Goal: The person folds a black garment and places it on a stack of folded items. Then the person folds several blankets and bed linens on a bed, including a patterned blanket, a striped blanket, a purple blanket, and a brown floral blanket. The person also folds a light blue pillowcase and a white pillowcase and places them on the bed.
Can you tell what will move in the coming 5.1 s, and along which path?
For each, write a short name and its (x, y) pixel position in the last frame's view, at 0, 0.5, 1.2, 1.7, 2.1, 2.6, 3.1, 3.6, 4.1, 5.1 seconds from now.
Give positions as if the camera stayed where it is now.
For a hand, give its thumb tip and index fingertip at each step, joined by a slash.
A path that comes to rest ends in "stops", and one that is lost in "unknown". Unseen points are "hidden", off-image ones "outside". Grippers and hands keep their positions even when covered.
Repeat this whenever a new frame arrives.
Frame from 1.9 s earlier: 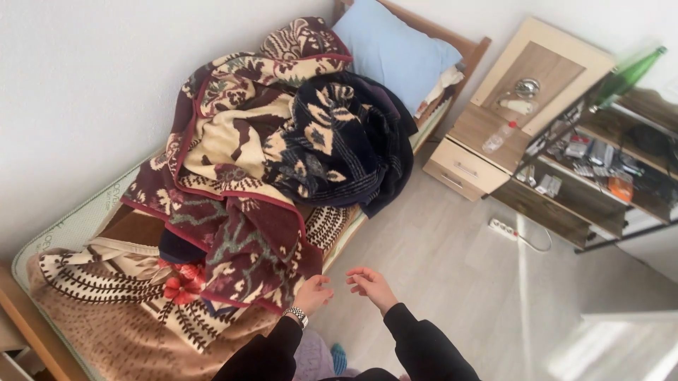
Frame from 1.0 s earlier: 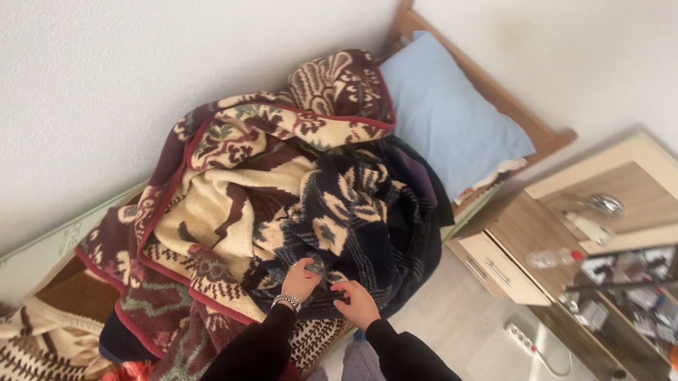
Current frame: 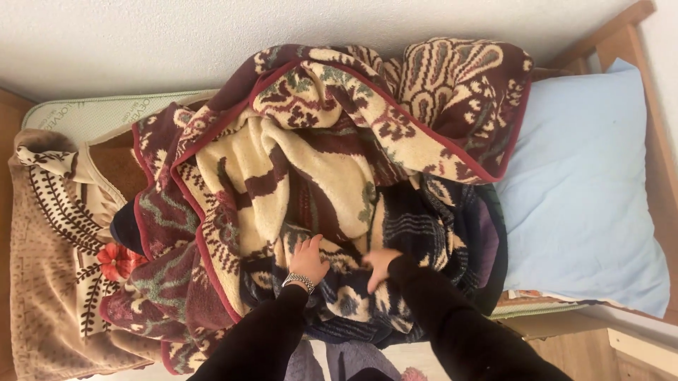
maroon and cream patterned blanket: (297, 164) (307, 165) (317, 172) (304, 193) (280, 213) (277, 222) (283, 204) (281, 215) (262, 242) (244, 278)
navy and beige floral blanket: (371, 265) (372, 269) (423, 278) stops
left hand: (327, 262)/(320, 237) (342, 257)/(333, 237) (345, 241)/(330, 216) (347, 346)/(351, 325) (238, 352)/(244, 344) (269, 327)/(257, 283) (273, 249)/(258, 218) (276, 270)/(285, 249) (314, 377)/(313, 371) outside
right hand: (369, 292)/(366, 269) (405, 169)/(411, 156) (368, 259)/(355, 258) (353, 228)/(365, 209) (266, 375)/(280, 329) outside/(293, 373) (329, 209)/(370, 191) (339, 219)/(343, 199) (282, 326)/(290, 294) outside

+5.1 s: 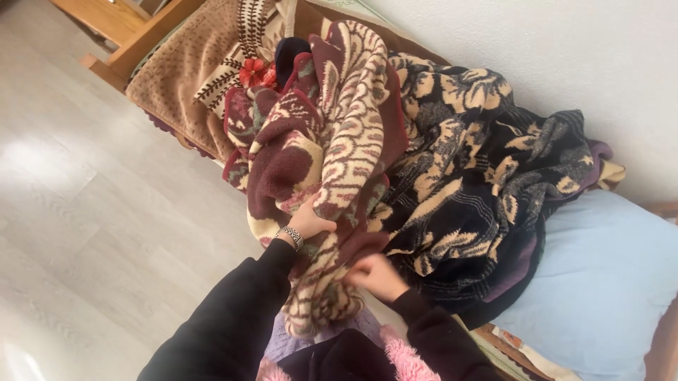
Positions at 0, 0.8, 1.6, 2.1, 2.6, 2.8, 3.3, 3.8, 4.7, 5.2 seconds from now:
maroon and cream patterned blanket: (318, 159) (295, 182) (203, 262) (216, 277) (218, 281) (227, 271) (236, 247) (240, 247) (229, 257) (221, 284)
navy and beige floral blanket: (477, 185) (477, 185) (477, 185) (477, 185) (477, 185) (477, 185) (398, 137) (392, 127) (380, 139) (356, 145)
left hand: (341, 231)/(324, 193) (262, 301)/(262, 242) outside/(89, 345) outside/(78, 341) (124, 372)/(111, 330) (152, 346)/(138, 308) (205, 281)/(206, 271) (274, 212)/(271, 211) (230, 232)/(235, 233) (166, 321)/(173, 317)
right hand: (348, 279)/(346, 277) (284, 214)/(282, 222) (205, 286)/(210, 272) (164, 325)/(172, 294) (236, 271)/(247, 250) (256, 252)/(269, 234) (287, 184)/(292, 182) (284, 187)/(294, 163) (284, 195)/(286, 165) (272, 207)/(285, 175)

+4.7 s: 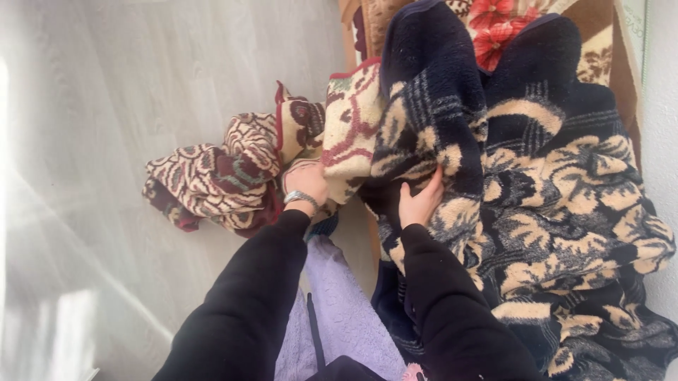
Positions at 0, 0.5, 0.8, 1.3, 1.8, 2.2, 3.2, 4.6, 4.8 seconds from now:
maroon and cream patterned blanket: (270, 159) (243, 179) (236, 172) (209, 157) (233, 157) stops
navy and beige floral blanket: (509, 196) (479, 177) (479, 175) (485, 177) (483, 203) (483, 203) (483, 203) (507, 250) (495, 239)
left hand: (322, 172)/(321, 173) (196, 212)/(203, 208) (103, 218)/(111, 214) (92, 214)/(98, 213) (183, 237)/(185, 232) (231, 231)/(231, 226) (476, 331)/(474, 320) outside/(584, 374) (525, 363)/(531, 344)
right hand: (403, 186)/(442, 166) (380, 184)/(422, 167) (358, 189)/(401, 171) (314, 192)/(348, 171) (284, 211)/(308, 191) (277, 211)/(276, 200) (494, 333)/(497, 324) outside outside

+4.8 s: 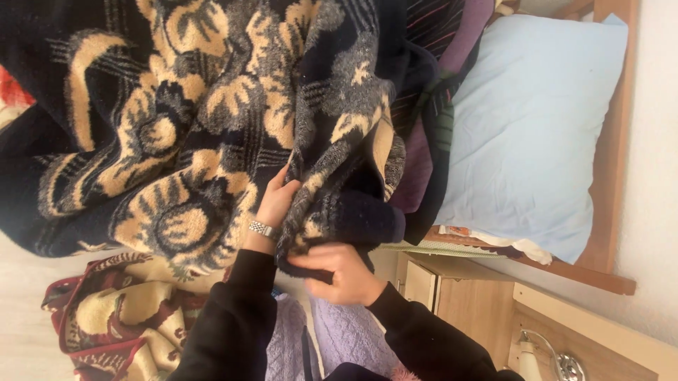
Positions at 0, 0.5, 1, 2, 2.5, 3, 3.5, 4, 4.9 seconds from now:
navy and beige floral blanket: (233, 132) (221, 159) (208, 141) (210, 149) (204, 143) (204, 161) (193, 171) (185, 190) (195, 195)
left hand: (298, 188)/(298, 164) (291, 287)/(315, 270) (215, 169)/(206, 158) (268, 170)/(238, 159) (243, 105)/(194, 97) (237, 181)/(207, 146) (268, 261)/(263, 227) (186, 225)/(122, 242) (180, 278)/(158, 261)
right hand: (307, 282)/(291, 264) (343, 154)/(382, 136) (262, 299)/(249, 289) (282, 86)/(319, 60) (281, 179)/(266, 165) (262, 138)/(267, 110) (231, 199)/(231, 178) (214, 290)/(210, 242) (238, 279)/(210, 256)

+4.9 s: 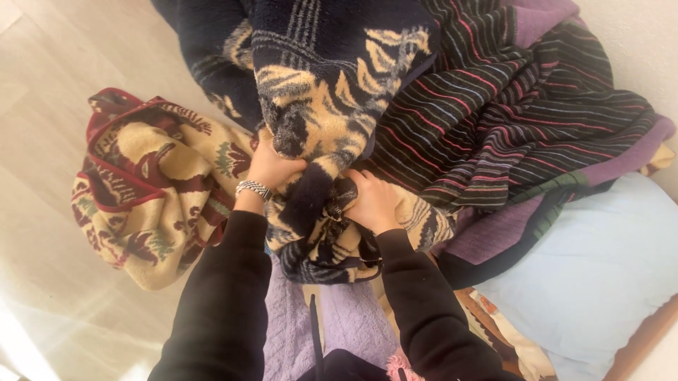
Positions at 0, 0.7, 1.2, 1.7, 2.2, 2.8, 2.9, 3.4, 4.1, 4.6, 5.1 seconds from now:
navy and beige floral blanket: (312, 116) (232, 142) (106, 220) (51, 234) (123, 206) (156, 201) stops
black striped blanket with purple and green border: (509, 127) (509, 127) (509, 127) (509, 127) (509, 127) (509, 127) (509, 127) (509, 127) (509, 127) (395, 124) (425, 133)
left hand: (309, 175)/(295, 147) (137, 265)/(97, 255) outside outside outside (129, 255)/(115, 240) (139, 243)/(129, 230) (279, 206)/(283, 189) (472, 241)/(471, 225) (508, 229)/(499, 219) (576, 207)/(532, 193)
right hand: (349, 212)/(343, 177) (231, 233)/(249, 210) (145, 256)/(160, 232) (116, 251)/(128, 230) (147, 222)/(157, 203) (125, 242)/(109, 226) (133, 238)/(118, 222) (278, 203)/(278, 184) (499, 230)/(522, 220) (526, 211)/(544, 210) (523, 233)/(523, 231)

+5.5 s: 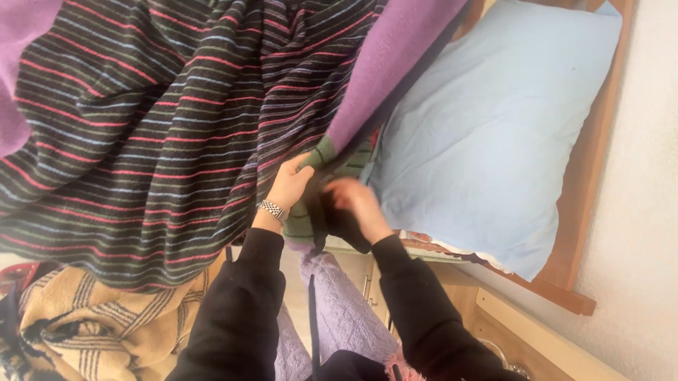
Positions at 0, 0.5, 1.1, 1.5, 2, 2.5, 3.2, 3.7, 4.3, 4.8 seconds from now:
black striped blanket with purple and green border: (212, 132) (193, 152) (164, 161) (177, 174) (150, 171) (154, 199) (102, 212) (119, 224) (78, 267) (74, 302)
left hand: (310, 174)/(318, 156) (267, 251)/(281, 236) (231, 251)/(229, 246) (225, 339)/(227, 300) (143, 276)/(151, 267) (166, 334)/(171, 310) outside (97, 349)/(97, 325) outside outside
right hand: (336, 192)/(331, 190) (347, 131)/(362, 109) (213, 302)/(197, 299) (291, 171)/(336, 157) (174, 321)/(150, 315) (154, 210)/(209, 183) (106, 328)/(68, 306) (132, 300)/(190, 271) (34, 379)/(54, 336) outside

